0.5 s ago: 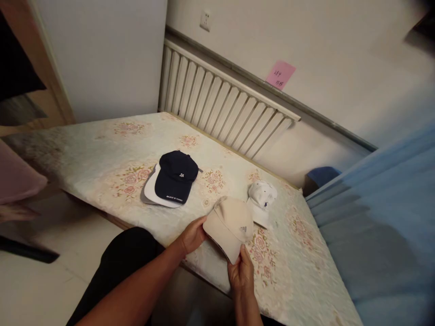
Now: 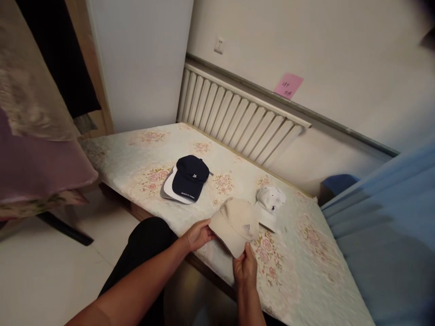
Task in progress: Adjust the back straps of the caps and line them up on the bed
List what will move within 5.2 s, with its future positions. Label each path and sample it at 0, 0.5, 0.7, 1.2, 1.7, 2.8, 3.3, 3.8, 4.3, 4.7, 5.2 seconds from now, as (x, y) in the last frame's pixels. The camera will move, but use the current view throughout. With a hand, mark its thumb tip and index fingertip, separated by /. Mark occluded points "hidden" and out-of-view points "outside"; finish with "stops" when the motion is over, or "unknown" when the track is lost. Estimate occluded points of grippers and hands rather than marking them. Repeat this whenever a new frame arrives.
beige baseball cap: (235, 225) (235, 225) (235, 224) (236, 225) (238, 224) (238, 224) (237, 223) (236, 223) (236, 223) (240, 222) (254, 207)
left hand: (211, 220)/(217, 221) (210, 222)/(214, 222) (210, 222)/(215, 222) (211, 221)/(217, 222) (211, 220)/(219, 221) (211, 219)/(219, 220) (211, 219)/(218, 221) (211, 219)/(218, 220) (212, 221)/(216, 221) (221, 227)/(222, 227) (239, 232)/(242, 230)
right hand: (247, 242)/(244, 235) (248, 242)/(244, 234) (247, 242)/(244, 235) (247, 242)/(243, 237) (242, 248)/(241, 245) (239, 248)/(236, 247) unknown

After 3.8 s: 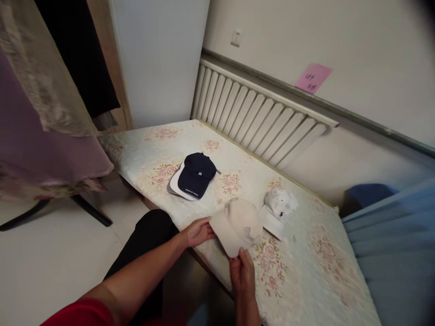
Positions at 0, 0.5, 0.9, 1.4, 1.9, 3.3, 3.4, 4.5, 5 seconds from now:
beige baseball cap: (237, 225) (237, 225) (241, 225) (254, 212) (258, 212) (243, 233) (242, 233) (235, 236) (235, 237)
left hand: (212, 218)/(219, 220) (212, 220)/(217, 220) (220, 228)/(222, 227) (235, 237)/(239, 234) (236, 238)/(241, 235) (229, 237)/(225, 245) (225, 235)/(220, 244) (226, 249)/(231, 245) (226, 251)/(231, 245)

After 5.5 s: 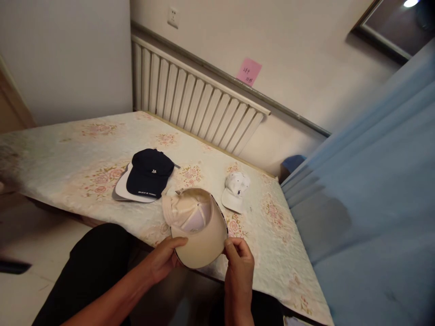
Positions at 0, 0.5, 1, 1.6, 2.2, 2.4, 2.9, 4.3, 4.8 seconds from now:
beige baseball cap: (196, 226) (197, 225) (189, 206) (189, 206) (188, 208) (186, 208) (186, 210) (184, 214) (187, 219)
left hand: (190, 240)/(197, 233) (189, 239)/(197, 234) (199, 231)/(203, 238) (174, 219)/(185, 213) (172, 208)/(177, 204) (172, 209)/(175, 206) (172, 210)/(175, 207) (170, 214)/(173, 211) (173, 214)/(181, 215)
right hand: (228, 239)/(225, 245) (217, 243)/(217, 235) (199, 239)/(201, 224) (205, 232)/(201, 219) (206, 235)/(211, 226) (204, 236)/(205, 231) (205, 234)/(203, 233) stops

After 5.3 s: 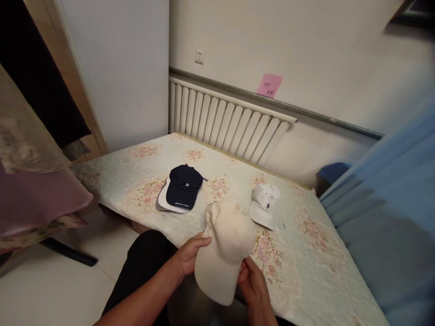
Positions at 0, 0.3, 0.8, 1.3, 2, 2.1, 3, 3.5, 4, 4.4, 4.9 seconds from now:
beige baseball cap: (226, 247) (226, 250) (214, 221) (218, 238) (214, 233) (213, 226) stops
left hand: (212, 240)/(221, 232) (219, 237)/(225, 230) (224, 239)/(226, 239) (226, 264)/(227, 262) (227, 254)/(228, 254) (226, 244)/(226, 245) (221, 248)/(223, 234) (222, 248)/(224, 233) (222, 248)/(223, 233) (222, 248)/(226, 233) (226, 250)/(228, 237)
right hand: (243, 252)/(241, 250) (239, 256)/(235, 254) (235, 254)/(230, 247) (232, 261)/(228, 255) (235, 253)/(231, 246) (237, 249)/(232, 241) (223, 253)/(225, 238) (237, 248)/(236, 236) (247, 237)/(248, 233) (249, 236)/(250, 232) (249, 234)/(250, 232)

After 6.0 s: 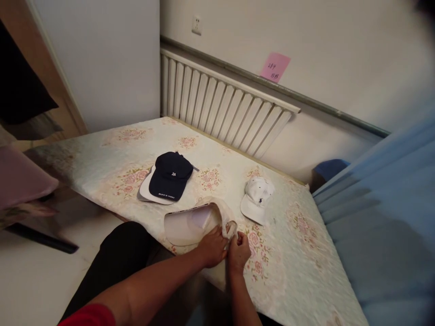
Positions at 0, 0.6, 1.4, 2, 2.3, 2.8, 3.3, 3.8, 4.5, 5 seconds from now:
left hand: (230, 252)/(234, 233) (232, 250)/(238, 234) (222, 256)/(223, 237) (235, 243)/(239, 233) (231, 248)/(234, 230) (226, 249)/(225, 232) (229, 241)/(227, 224) (225, 244)/(224, 228) (223, 249)/(222, 233) (218, 254)/(221, 237)

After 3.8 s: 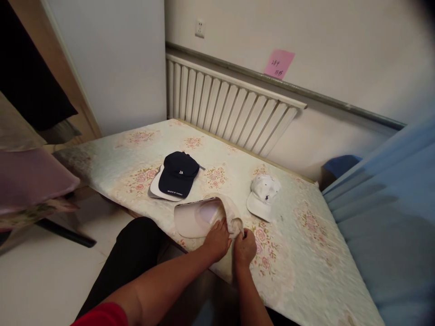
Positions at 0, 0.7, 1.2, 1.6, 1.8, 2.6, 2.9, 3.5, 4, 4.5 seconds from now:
beige baseball cap: (207, 217) (207, 217) (207, 217) (207, 217) (207, 218) (207, 218) (207, 218) (204, 213) (203, 211) (204, 206)
left hand: (232, 240)/(231, 224) (230, 244)/(229, 229) (225, 249)/(227, 232) (225, 250)/(227, 233) unknown

